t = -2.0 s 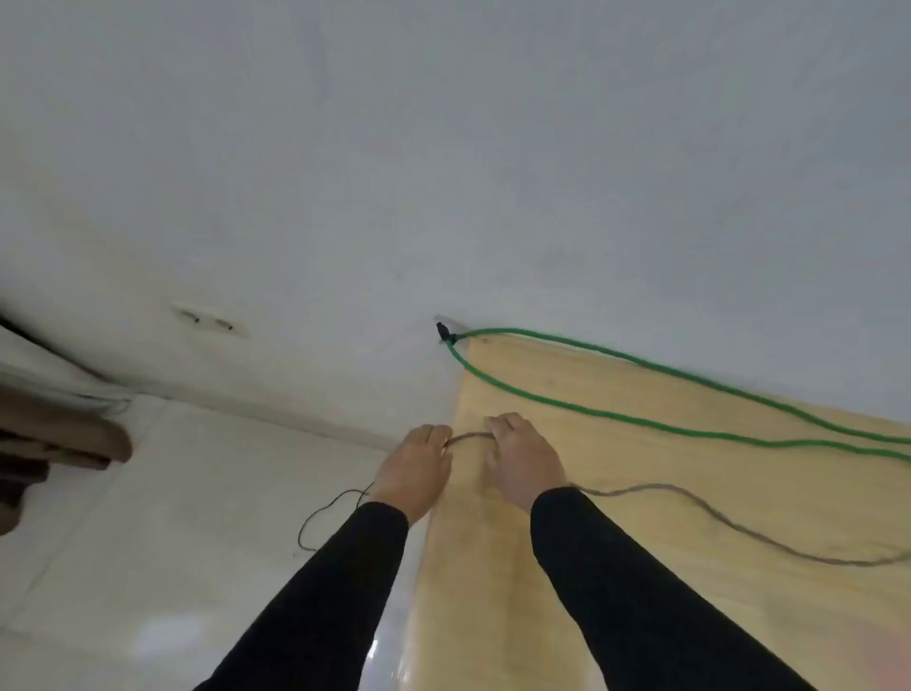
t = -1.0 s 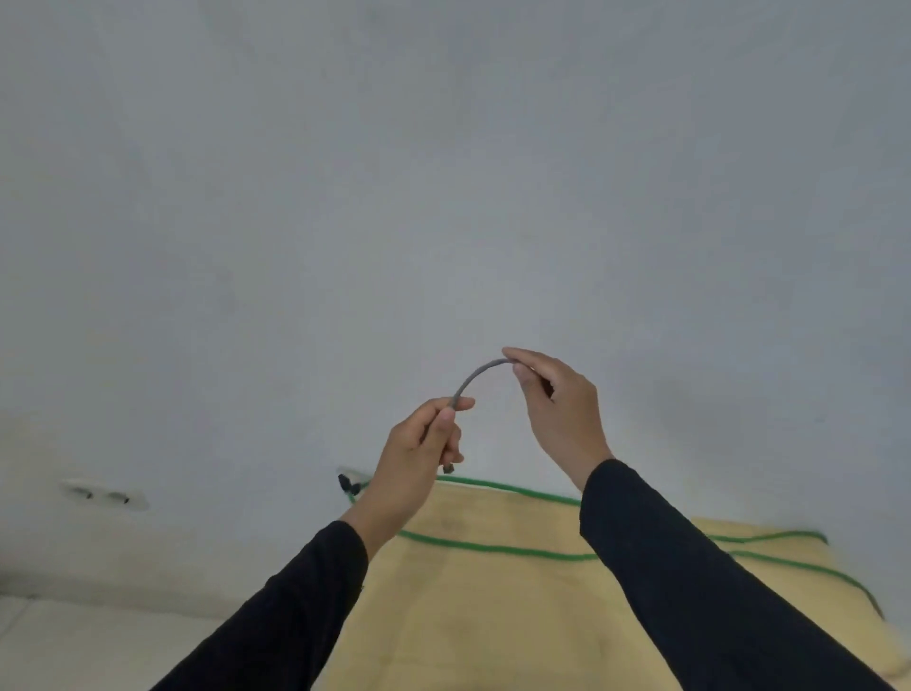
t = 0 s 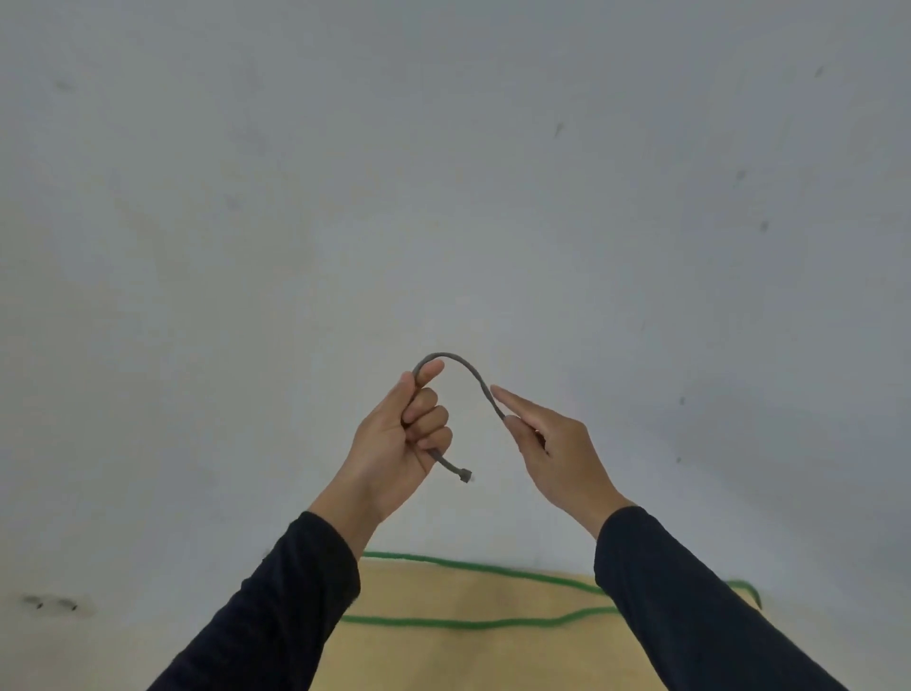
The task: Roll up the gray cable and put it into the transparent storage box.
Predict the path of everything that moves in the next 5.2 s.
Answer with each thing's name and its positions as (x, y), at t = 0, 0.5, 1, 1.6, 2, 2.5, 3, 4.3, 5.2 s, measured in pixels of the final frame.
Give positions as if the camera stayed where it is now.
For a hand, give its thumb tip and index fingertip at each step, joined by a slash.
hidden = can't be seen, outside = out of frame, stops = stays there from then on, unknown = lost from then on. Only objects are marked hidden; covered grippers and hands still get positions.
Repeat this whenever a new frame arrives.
gray cable: (470, 368) (430, 397) (498, 441) (421, 432) (431, 373) (431, 321) (508, 429) (508, 440) (493, 426)
left hand: (415, 373)/(445, 369) (353, 288)/(372, 263) (490, 428)/(533, 439) (360, 276)/(374, 245) (371, 306)/(390, 276) (375, 282)/(388, 251) (501, 420)/(541, 430) (492, 430)/(548, 428) (497, 388)/(519, 434)
right hand: (510, 418)/(493, 387) (464, 455)/(450, 420) (503, 412)/(494, 396) (447, 475)/(427, 446) (481, 426)/(465, 420) (456, 477)/(438, 455) (516, 395)/(510, 387) (552, 383)/(539, 374) (495, 405)/(490, 406)

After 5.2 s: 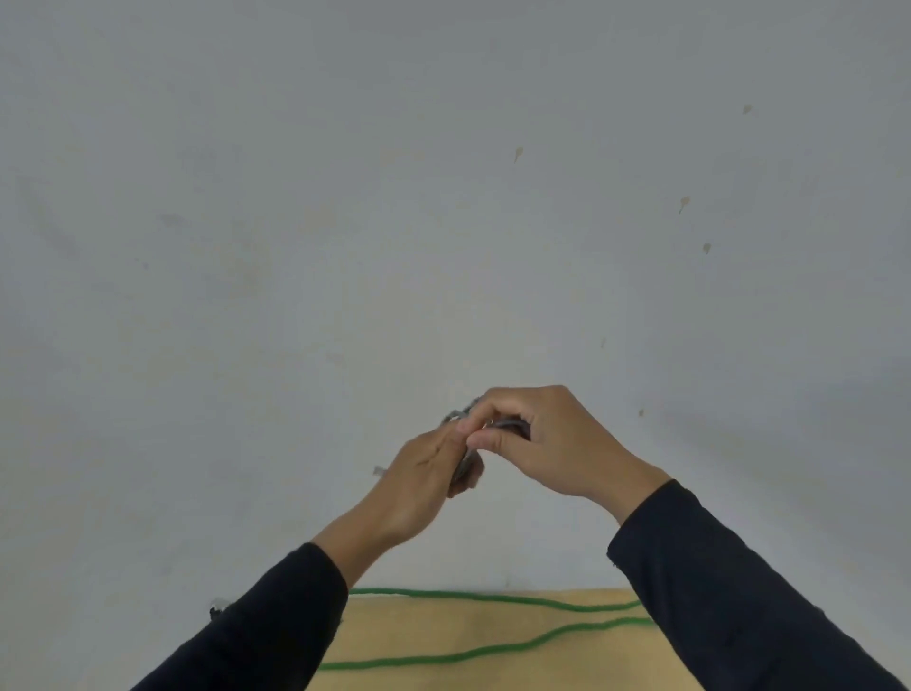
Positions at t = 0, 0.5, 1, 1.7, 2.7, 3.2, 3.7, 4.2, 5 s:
gray cable: (467, 453) (471, 444) (492, 443) (482, 461) (471, 495) (480, 462) (445, 474) (468, 458) (454, 478)
left hand: (470, 413)/(493, 458) (472, 411)/(459, 470) (460, 404)/(486, 377) (449, 412)/(490, 397) (442, 425)/(474, 416) (449, 416)/(458, 393) (426, 420)/(456, 409) (443, 412)/(468, 388) (419, 439)/(442, 416)
right hand: (469, 431)/(464, 432) (480, 420)/(454, 395) (494, 392)/(463, 376) (476, 411)/(440, 400) (458, 427)/(457, 422) (493, 391)/(472, 404) (505, 405)/(487, 409) (498, 397)/(481, 395) (481, 457)/(471, 421)

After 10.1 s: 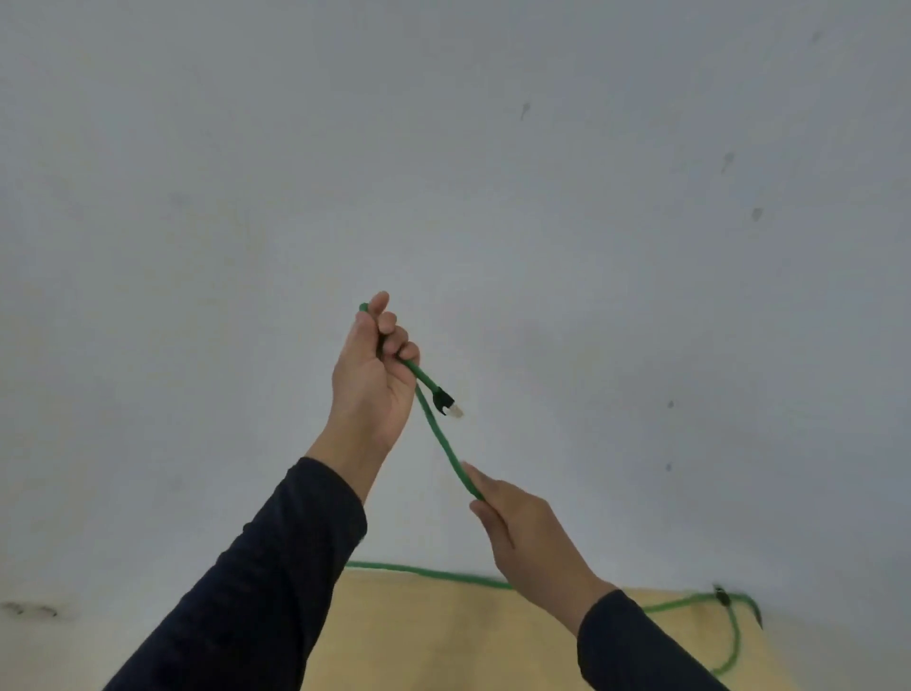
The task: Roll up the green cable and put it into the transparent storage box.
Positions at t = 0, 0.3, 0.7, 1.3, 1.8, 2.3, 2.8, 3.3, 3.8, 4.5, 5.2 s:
green cable: (444, 445) (472, 434) (521, 416) (446, 430) (481, 433) (478, 407) (394, 337) (455, 427) (454, 436) (431, 451) (444, 438)
left hand: (372, 312)/(396, 297) (446, 392)/(479, 400) (444, 380)/(494, 386) (409, 371)/(447, 369) (439, 393)/(493, 413) (410, 355)/(459, 379) (340, 311)/(378, 303) (421, 371)/(465, 409) (418, 386)/(434, 385) (398, 395)/(417, 382) (417, 391)/(429, 371)
right hand: (471, 497)/(454, 457) (469, 429)/(458, 420) (499, 331)/(483, 335) (424, 431)/(426, 428) (477, 367)/(449, 368) (492, 345)/(457, 330) (402, 471)/(388, 461) (422, 414)/(408, 371) (465, 391)/(454, 395) (492, 396)/(467, 392) (481, 403)/(461, 400)

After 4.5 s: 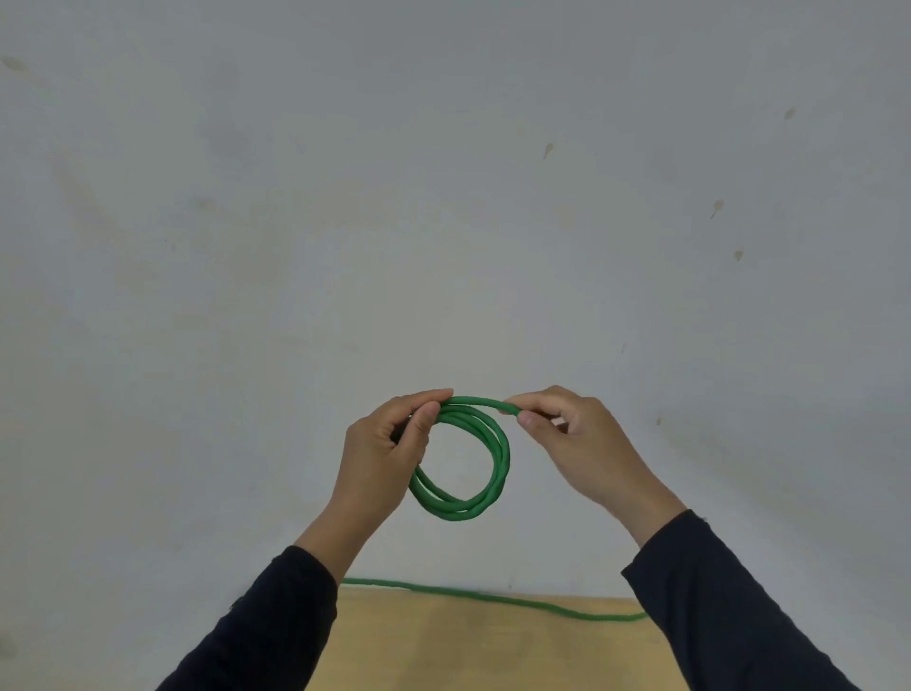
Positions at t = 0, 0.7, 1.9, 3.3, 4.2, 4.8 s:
green cable: (458, 460) (470, 448) outside outside hidden hidden
green cable: (498, 598) (498, 598) (498, 598) (498, 598) (498, 598) (470, 601)
left hand: (432, 406)/(454, 394) (446, 402)/(460, 384) outside/(475, 687) outside (270, 601)/(280, 582) (277, 530)/(289, 519)
right hand: (521, 409)/(497, 404) (506, 416)/(487, 412) outside outside (326, 619)/(327, 584) (330, 516)/(324, 511)

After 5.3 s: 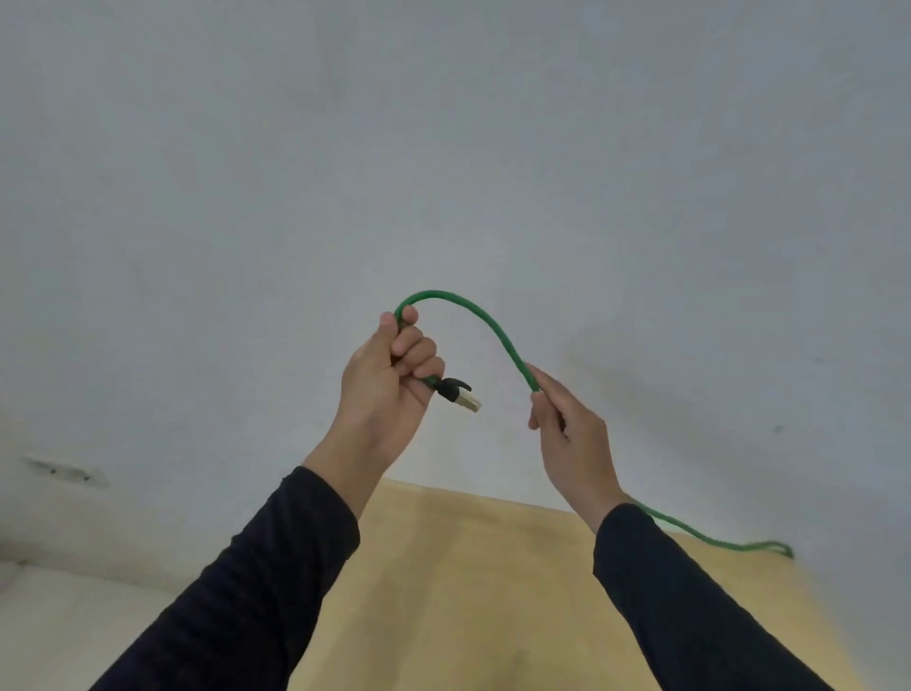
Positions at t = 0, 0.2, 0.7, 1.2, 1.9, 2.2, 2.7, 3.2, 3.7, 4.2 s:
green cable: (505, 339) (500, 342) (560, 375) (571, 387) (531, 282) (523, 363) (540, 339) (515, 357) (539, 350) (525, 347)
left hand: (390, 310)/(416, 315) (467, 293)/(494, 290) (595, 376)/(603, 387) (595, 344)/(628, 392) (485, 225)/(540, 227) (553, 293)/(590, 301) (532, 276)/(653, 310) (543, 326)/(558, 393) (522, 285)/(574, 275) (504, 281)/(555, 282)
right hand: (539, 392)/(522, 363) (551, 429)/(530, 388) (638, 406)/(637, 378) (587, 358)/(558, 351) (633, 343)/(607, 314) (543, 403)/(525, 380) (648, 285)/(625, 278) (547, 358)/(546, 338) (606, 280)/(562, 261) (650, 308)/(622, 260)

